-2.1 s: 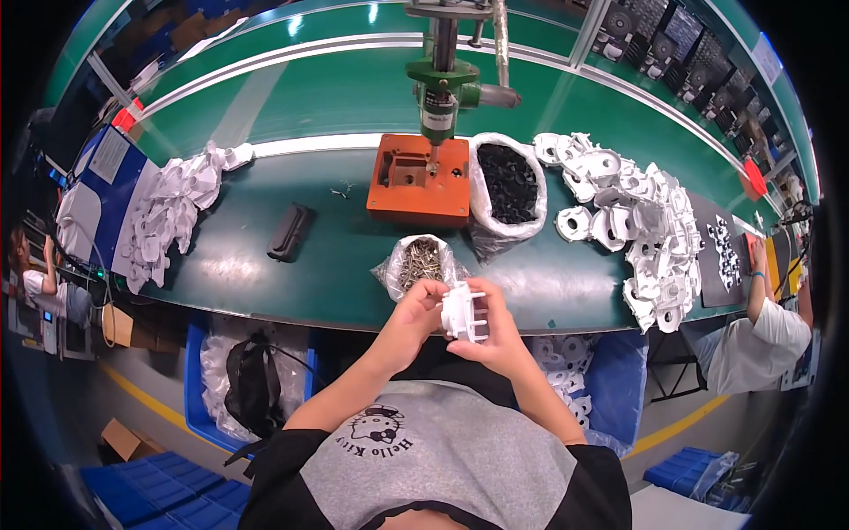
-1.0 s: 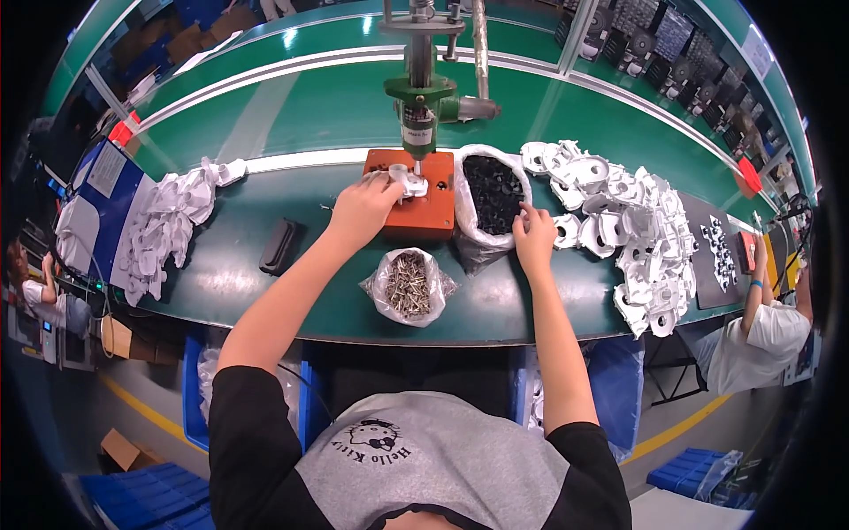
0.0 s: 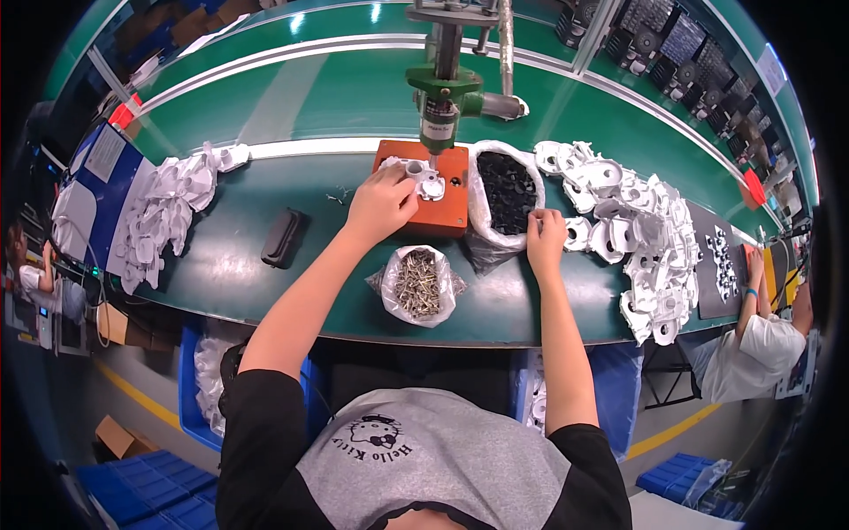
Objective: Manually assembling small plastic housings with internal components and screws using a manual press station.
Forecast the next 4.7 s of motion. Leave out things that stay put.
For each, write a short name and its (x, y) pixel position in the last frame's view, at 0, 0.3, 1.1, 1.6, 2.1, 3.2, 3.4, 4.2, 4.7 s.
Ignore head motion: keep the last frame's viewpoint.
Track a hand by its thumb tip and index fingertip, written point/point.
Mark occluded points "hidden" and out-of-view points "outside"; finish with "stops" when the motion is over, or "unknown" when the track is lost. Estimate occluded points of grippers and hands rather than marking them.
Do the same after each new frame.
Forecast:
small black plastic insert: hidden hidden (532, 202) (492, 189) (452, 176) (430, 176) stops
right hand: (528, 218)/(531, 215) (527, 219)/(529, 216) (537, 201)/(540, 200) (503, 181)/(496, 183) (461, 167)/(460, 168) (452, 190)/(460, 175) (440, 233)/(442, 229) (438, 268)/(434, 262) (436, 267)/(437, 264)

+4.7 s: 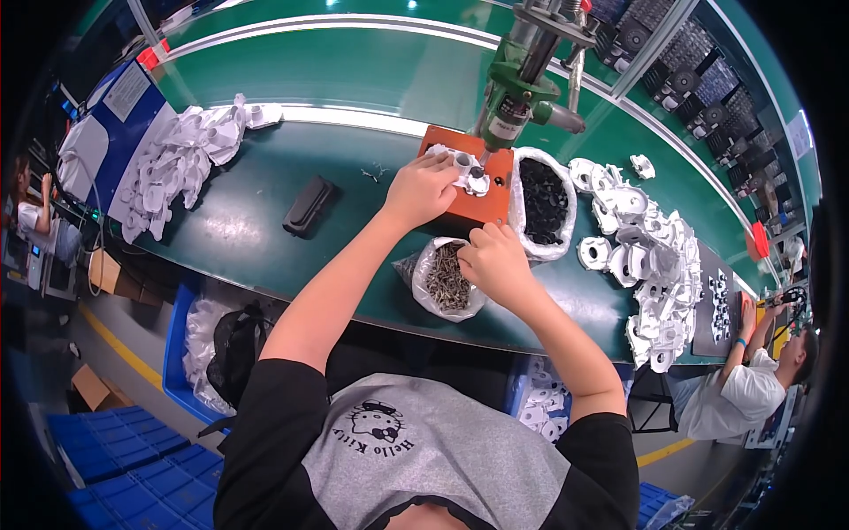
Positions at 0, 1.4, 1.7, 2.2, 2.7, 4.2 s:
metal press lever with red knob: (577, 65) (577, 65) (577, 65) (577, 65) (577, 65) (609, 159)
small metal pin: (459, 254) (484, 167) (484, 168) (482, 166) hidden hidden
right hand: (465, 261)/(466, 259) (490, 169)/(487, 171) (489, 169)/(488, 171) (480, 169)/(491, 174) (532, 131)/(526, 137) (669, 207)/(618, 215)

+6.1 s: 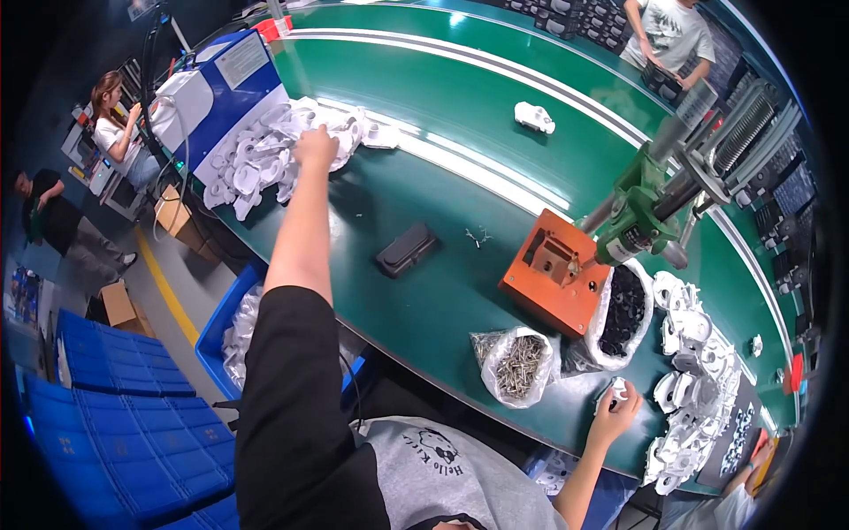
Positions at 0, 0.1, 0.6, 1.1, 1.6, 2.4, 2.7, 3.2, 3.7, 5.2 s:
white plastic housing with posts: (614, 394) (614, 396) (608, 391) (563, 387) (554, 393) (550, 396) (538, 403) (534, 407) (556, 299) (553, 258)
flat white plastic cover: hidden (320, 135) (390, 201) (564, 394) (555, 398) (561, 405) (551, 412) (550, 408) (575, 316) (557, 265)
left hand: (335, 139)/(326, 128) (324, 145)/(318, 136) (374, 191)/(375, 198) (563, 393)/(554, 393) (554, 390)/(543, 396) (561, 397)/(550, 405) (553, 403)/(554, 395) (530, 421)/(571, 411) (549, 324)/(563, 318) (546, 308)/(551, 273)
right hand: (609, 394)/(625, 384) (616, 394)/(630, 386) (599, 391)/(627, 379) (567, 414)/(607, 364) (556, 414)/(589, 384) (552, 422)/(589, 395) (542, 426)/(580, 391) (572, 400)/(551, 390) (613, 384)/(596, 374) (612, 334)/(619, 328)

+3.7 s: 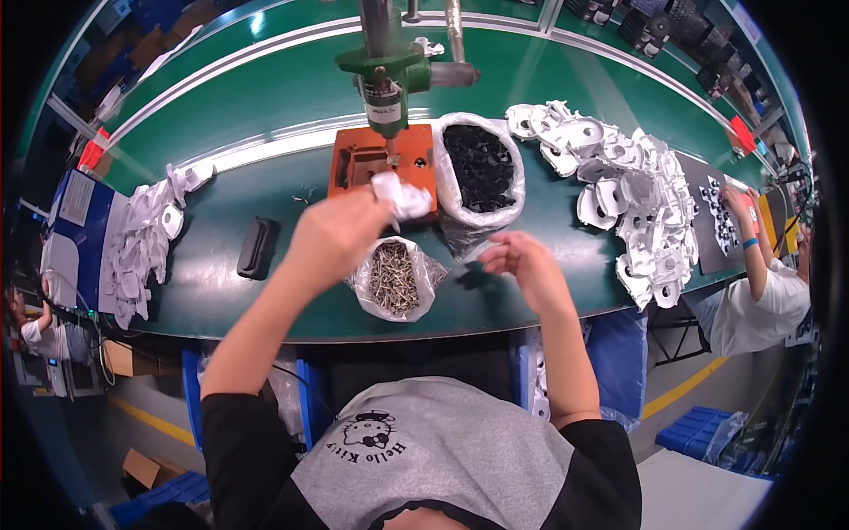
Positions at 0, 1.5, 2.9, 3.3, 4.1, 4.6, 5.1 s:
white plastic housing with posts: (403, 197) (383, 165) stops
flat white plastic cover: (399, 200) (379, 169) stops
small black plastic insert: hidden (496, 182) (399, 161) (386, 163) stops
small metal pin: hidden hidden hidden hidden (391, 242) (409, 154) (402, 154)
left hand: (380, 225)/(385, 210) (396, 212)/(378, 179) (399, 213)/(379, 173) (392, 209)/(377, 176) (396, 212)/(379, 173) stops
right hand: (513, 236)/(490, 238) (494, 193)/(498, 183) (408, 158)/(416, 150) (394, 256)/(389, 248) (402, 244)/(400, 237) (414, 155)/(413, 153) (402, 153)/(405, 154)

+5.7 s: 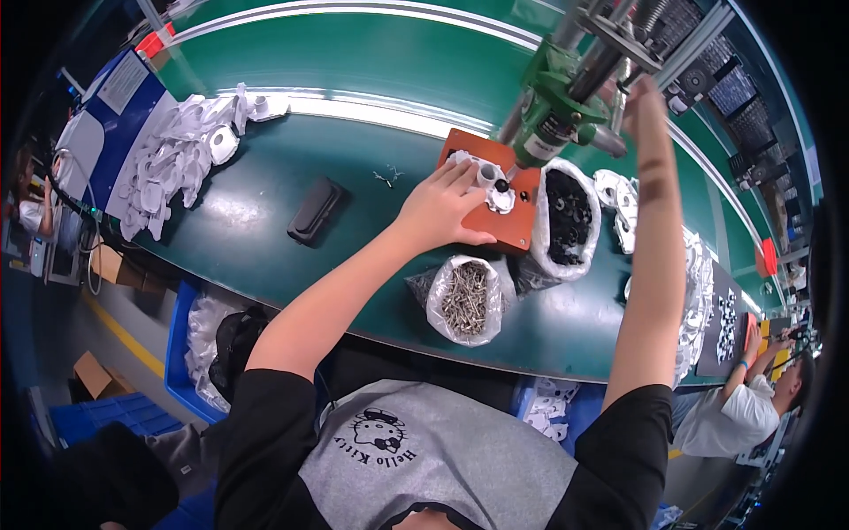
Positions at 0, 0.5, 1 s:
metal press lever with red knob: (624, 86) (693, 142) (701, 192)
right hand: (631, 63)/(620, 66) (696, 227)/(700, 222) (786, 222)/(766, 214)

